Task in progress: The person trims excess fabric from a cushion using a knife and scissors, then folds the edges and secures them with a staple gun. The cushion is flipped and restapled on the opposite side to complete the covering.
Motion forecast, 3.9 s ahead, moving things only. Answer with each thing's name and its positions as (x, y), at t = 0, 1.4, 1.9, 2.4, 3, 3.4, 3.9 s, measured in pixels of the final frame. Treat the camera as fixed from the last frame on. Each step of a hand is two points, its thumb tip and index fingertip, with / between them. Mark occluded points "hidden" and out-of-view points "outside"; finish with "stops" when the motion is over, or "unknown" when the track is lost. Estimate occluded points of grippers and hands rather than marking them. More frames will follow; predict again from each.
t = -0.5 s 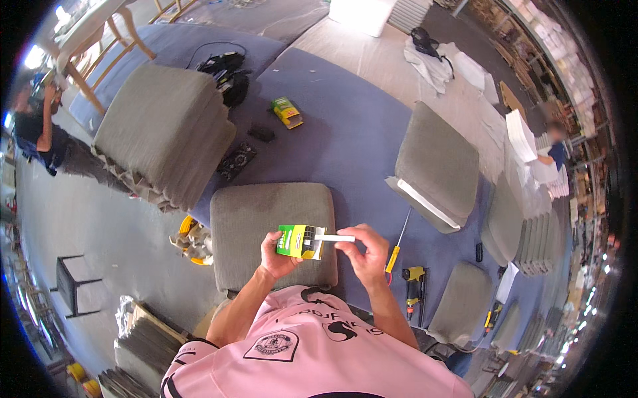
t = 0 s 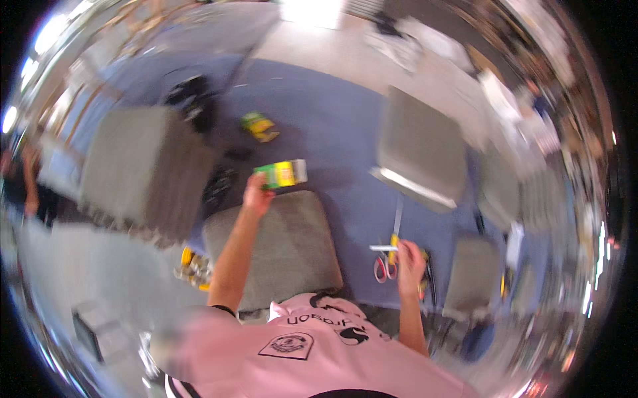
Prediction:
green and yellow staple box: (280, 174) (427, 228) stops
silver strip of staples: (384, 248) (356, 296) (298, 245) (325, 350) (310, 348) (328, 326) (336, 341)
yellow and black staple gun: (426, 279) (426, 279) (417, 264) (348, 355) (324, 365) (339, 347) (349, 353)
left hand: (261, 173)/(263, 176) (345, 303)/(344, 302) (292, 256)/(291, 247) (313, 355)/(323, 348) (302, 350)/(310, 339) (294, 350)/(298, 323) (310, 351)/(320, 332)
right hand: (399, 246)/(399, 244) (387, 294)/(384, 288) (413, 262)/(427, 254) (376, 349)/(355, 348) (335, 357)/(335, 341) (361, 337)/(346, 337) (368, 351)/(351, 342)

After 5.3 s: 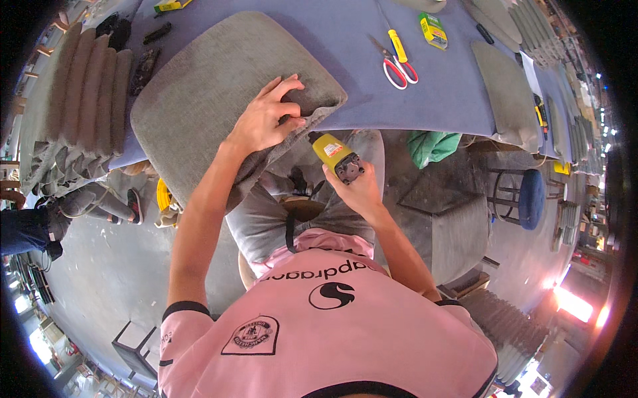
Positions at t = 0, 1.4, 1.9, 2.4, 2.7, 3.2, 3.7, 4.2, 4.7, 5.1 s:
yellow and black staple gun: (336, 157) (346, 154) (332, 148) (331, 144) (328, 150) (327, 147) (320, 156) (317, 159) (345, 154) (325, 151)
left hand: (302, 124)/(290, 121) (300, 125)/(284, 124) (298, 126)/(281, 127) (293, 127)/(277, 125) (295, 129)/(278, 128) (288, 133)/(271, 130) (292, 134)/(276, 133) (296, 134)/(280, 133) (299, 128)/(279, 128) (290, 130)/(276, 131)
right hand: (325, 174)/(336, 155) (331, 169)/(341, 158) (323, 174)/(339, 153) (322, 162)/(331, 150) (319, 174)/(330, 157) (315, 166)/(322, 157) (312, 176)/(320, 161) (309, 179)/(315, 171) (332, 170)/(341, 161) (318, 172)/(332, 156)

